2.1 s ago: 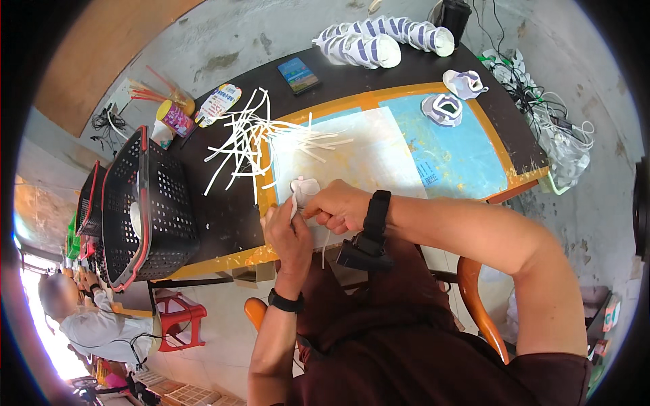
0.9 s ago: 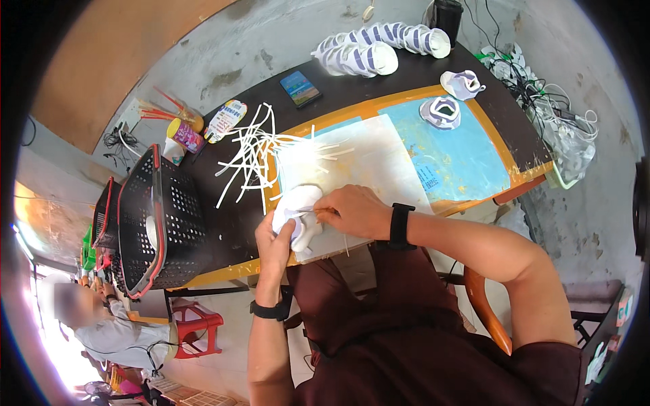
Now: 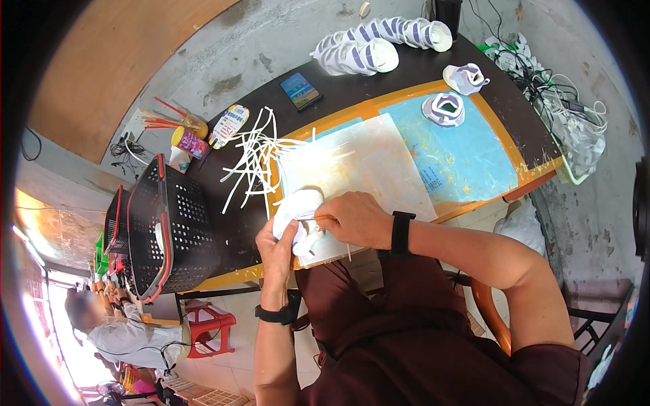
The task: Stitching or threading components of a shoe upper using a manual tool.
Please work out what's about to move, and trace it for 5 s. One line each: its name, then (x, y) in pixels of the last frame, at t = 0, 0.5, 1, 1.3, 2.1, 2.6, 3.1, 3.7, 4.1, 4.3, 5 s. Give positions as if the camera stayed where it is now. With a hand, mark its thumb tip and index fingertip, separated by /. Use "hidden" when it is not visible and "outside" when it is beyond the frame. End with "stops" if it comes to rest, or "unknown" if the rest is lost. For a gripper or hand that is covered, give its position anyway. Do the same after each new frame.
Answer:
orange-handled threading awl: (319, 217) (313, 211) (306, 206) (307, 205) (309, 210) (325, 219) (325, 219) (322, 220) (313, 219) hidden hidden
white elastic lace: (349, 252) (350, 252) (351, 252) (351, 251) (352, 255) (352, 257) (352, 258) (352, 260) (354, 265) (354, 268) (350, 261)
right hand: (324, 221)/(327, 224) (314, 219)/(319, 212) (309, 218)/(313, 211) (309, 217)/(313, 210) (312, 219)/(316, 213) (325, 224)/(328, 223) (326, 223)/(328, 222) (325, 222)/(328, 222) (323, 224)/(334, 227) (322, 234)/(331, 233) (321, 236)/(312, 228)

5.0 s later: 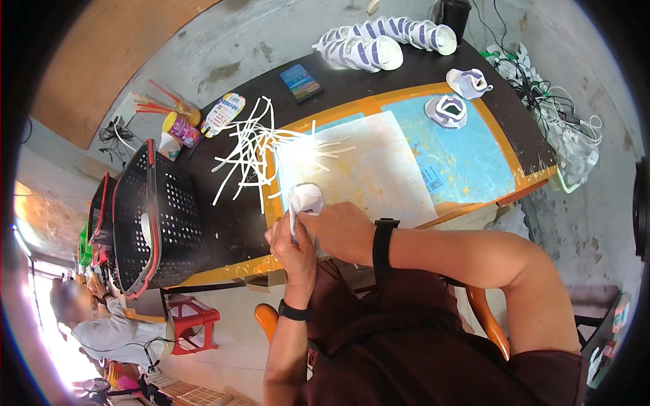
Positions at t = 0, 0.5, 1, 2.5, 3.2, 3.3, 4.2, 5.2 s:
white and purple shoe upper: (304, 206) (301, 206) (301, 207) (323, 280) (336, 289) (340, 289) (363, 310) (364, 307)
left hand: (296, 220)/(294, 209) (297, 221)/(294, 209) (296, 219)/(294, 209) (327, 302)/(313, 296) (340, 311)/(332, 301) (343, 311)/(338, 300) (364, 323)/(361, 318) (371, 321)/(360, 320)
right hand: (318, 232)/(308, 224) (318, 224)/(306, 223) (313, 221)/(305, 214) (353, 293)/(346, 291) (372, 287)/(365, 286) (374, 288)/(367, 288) (383, 314)/(382, 309) (387, 315)/(378, 310)

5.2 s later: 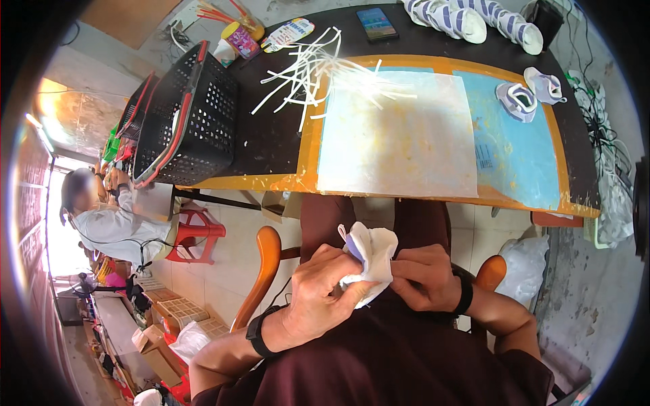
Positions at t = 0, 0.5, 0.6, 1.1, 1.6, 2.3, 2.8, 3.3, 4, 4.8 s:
white and purple shoe upper: (371, 259) (384, 266) (381, 268) (365, 262) (336, 179) (327, 132) (338, 135) (343, 131) (343, 132) (339, 146)
orange-handled threading awl: hidden hidden hidden (385, 267) (371, 194) (392, 107) (369, 129) (361, 135) (359, 142) hidden
white elastic lace: hidden hidden hidden hidden hidden (418, 147) (401, 120) stops
left hand: (372, 278)/(362, 271) (376, 287)/(373, 275) (376, 285)/(374, 275) (373, 277)/(366, 273) (333, 190)/(342, 186) (323, 142)/(324, 134) (337, 142)/(340, 133) (340, 144)/(345, 136) (338, 148)/(340, 136) (347, 197)/(359, 161)
right hand: (391, 278)/(384, 268) (394, 284)/(390, 278) (393, 280)/(389, 275) (387, 272)/(391, 272) (367, 202)/(380, 194) (410, 122)/(401, 112) (400, 155)/(373, 127) (377, 153)/(363, 135) (375, 159)/(358, 144) (368, 201)/(364, 196)

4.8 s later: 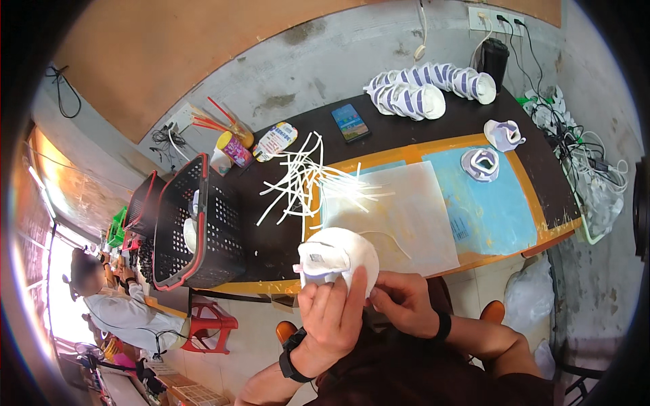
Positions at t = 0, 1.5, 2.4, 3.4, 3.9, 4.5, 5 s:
white and purple shoe upper: (339, 261) (346, 286) (345, 296) (347, 298) (357, 302) (352, 303) (350, 305)
left hand: (351, 296)/(356, 271) (361, 317)/(366, 292) (347, 314)/(341, 299) (344, 314)/(341, 298) (355, 325)/(351, 308) (352, 324)/(345, 311) (350, 324)/(345, 315)
right hand: (369, 295)/(364, 292) (379, 299)/(382, 319) (367, 300)/(375, 318) (371, 300)/(369, 306) (378, 314)/(371, 305) (373, 324)/(374, 318) (370, 325)/(374, 321)

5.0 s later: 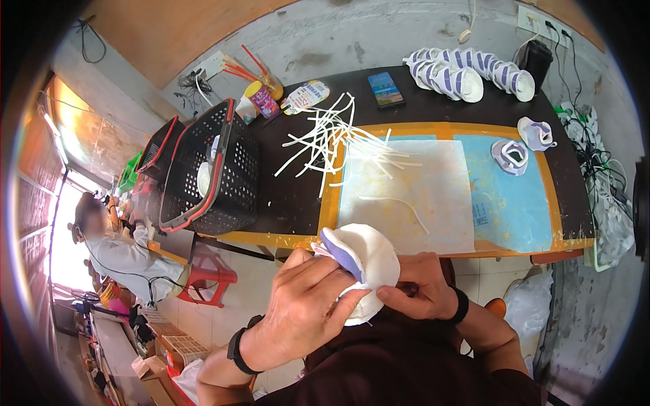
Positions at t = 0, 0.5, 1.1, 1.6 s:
left hand: (358, 289)/(355, 277) (364, 301)/(366, 285) (364, 299)/(361, 288) (368, 294)/(366, 289)
right hand: (378, 293)/(382, 290) (383, 295)/(376, 286) (380, 301)/(363, 294) (374, 298)/(364, 285)

